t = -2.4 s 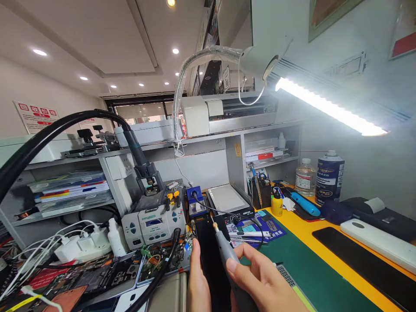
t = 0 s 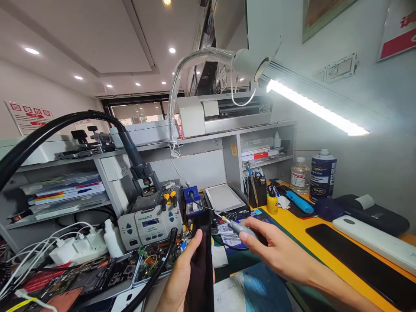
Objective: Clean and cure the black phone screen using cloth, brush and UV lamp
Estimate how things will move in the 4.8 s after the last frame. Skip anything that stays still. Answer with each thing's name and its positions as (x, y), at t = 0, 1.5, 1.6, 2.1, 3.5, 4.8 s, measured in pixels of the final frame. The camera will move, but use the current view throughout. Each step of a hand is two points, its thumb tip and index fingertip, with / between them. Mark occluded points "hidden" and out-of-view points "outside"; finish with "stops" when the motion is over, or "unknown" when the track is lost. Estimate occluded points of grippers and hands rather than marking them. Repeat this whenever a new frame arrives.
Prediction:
black smartphone: hidden (201, 270) (201, 270) (198, 270) hidden (198, 286)
gray pen-shaped rotary tool: (246, 231) (239, 245) (239, 246) (239, 253) hidden (279, 259)
right hand: (239, 231)/(242, 240) (236, 250)/(232, 246) (236, 251)/(232, 247) (236, 260)/(232, 257) (263, 233)/(268, 238) (229, 223)/(232, 224)

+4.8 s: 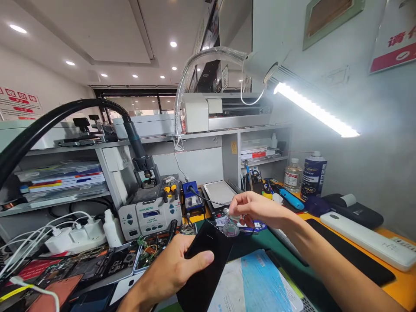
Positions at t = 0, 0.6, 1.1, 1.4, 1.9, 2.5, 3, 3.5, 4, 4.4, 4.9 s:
black smartphone: (205, 267) (180, 266) (174, 250) (173, 251) (175, 270) (197, 277) (202, 281) (190, 266) (192, 258) (181, 245) (194, 260)
small white cleaning cloth: hidden hidden (221, 240) (205, 229) (211, 219) (211, 226) (211, 231) (213, 219) (212, 224) (203, 273) (220, 211)
small wire spool: (230, 229) (225, 247) hidden hidden hidden hidden hidden hidden hidden hidden hidden
left hand: (216, 253)/(203, 267) (198, 227)/(198, 241) (186, 217)/(186, 226) (185, 217)/(185, 227) (196, 230)/(198, 241) (215, 259)/(200, 269) (218, 265)/(203, 274) (206, 238)/(205, 250) (203, 221)/(207, 228) (186, 212)/(188, 214) (204, 220)/(211, 222)
right hand: (231, 213)/(233, 215) (231, 224)/(224, 225) (219, 250)/(226, 247) (206, 230)/(212, 232) (207, 225)/(209, 223) (210, 219)/(205, 225) (206, 230)/(208, 239) (209, 220)/(208, 228) (208, 216)/(215, 227) (193, 256)/(207, 262) (218, 203)/(224, 212)

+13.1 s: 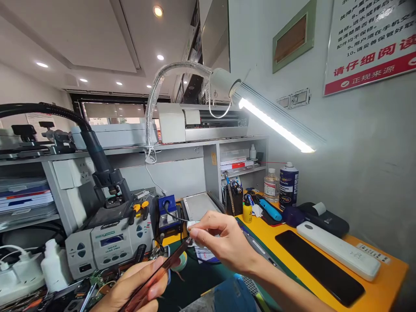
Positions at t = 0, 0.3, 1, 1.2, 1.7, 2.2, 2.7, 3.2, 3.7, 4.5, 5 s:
black smartphone: hidden (159, 272) (159, 270) (159, 272) (158, 271) (156, 271) (153, 271) (158, 259) (153, 265) (149, 278) (151, 269)
small white cleaning cloth: (193, 226) (193, 226) (191, 227) (188, 232) (180, 250) (169, 273) (171, 263) (174, 253) (171, 263) (169, 271) (168, 269)
right hand: (192, 230)/(189, 239) (191, 234)/(186, 238) (190, 239)/(183, 236) (187, 243)/(180, 241) (177, 266)/(171, 264) (166, 294)/(160, 289) (163, 278)/(164, 278) (169, 265)/(171, 265) (166, 277)/(169, 275) (165, 283)/(167, 285) (165, 281)/(168, 283)

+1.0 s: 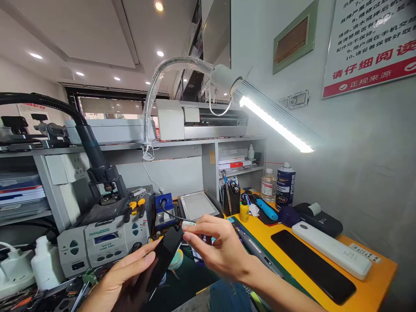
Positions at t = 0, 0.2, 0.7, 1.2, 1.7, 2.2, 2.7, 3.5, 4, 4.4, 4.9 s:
black smartphone: (155, 269) (154, 270) (153, 269) (151, 269) (148, 269) (153, 257) (149, 263) (144, 276) (146, 268) (144, 269) (150, 283)
small white cleaning cloth: (188, 225) (185, 230) (177, 248) (165, 272) (167, 261) (171, 251) (167, 261) (164, 269) (164, 267) (163, 271) (174, 260)
left hand: (161, 255)/(162, 234) (164, 254)/(164, 231) (161, 245)/(163, 231) unknown
right hand: (186, 237)/(180, 234) (184, 241)/(176, 239) (173, 264)/(167, 263) (161, 293)/(155, 288) (159, 277)/(159, 277) (164, 263)/(167, 263) (161, 275)/(164, 273) (160, 281)/(162, 284) (160, 280)/(163, 281) (161, 276)/(168, 288) (166, 264)/(181, 260)

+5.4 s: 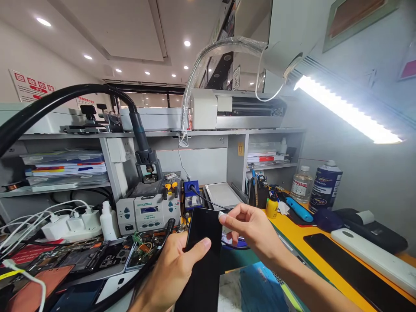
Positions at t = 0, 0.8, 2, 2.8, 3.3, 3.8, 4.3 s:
black smartphone: (202, 262) (204, 261) (205, 262) (226, 277) (221, 265) (204, 256) (190, 249)
small white cleaning cloth: (222, 217) (222, 235) (230, 210) (222, 231) (229, 226) (216, 235) (210, 260)
left hand: (214, 238)/(193, 257) (221, 241)/(226, 253) (217, 236)/(226, 233) (241, 264)/(234, 284) (231, 253)/(231, 270) unknown
right hand: (219, 215)/(230, 223) (217, 243)/(221, 228) (224, 209)/(225, 214) (212, 223)/(238, 239) (219, 220)/(238, 239) (205, 235)/(224, 257) (198, 255)/(226, 299)

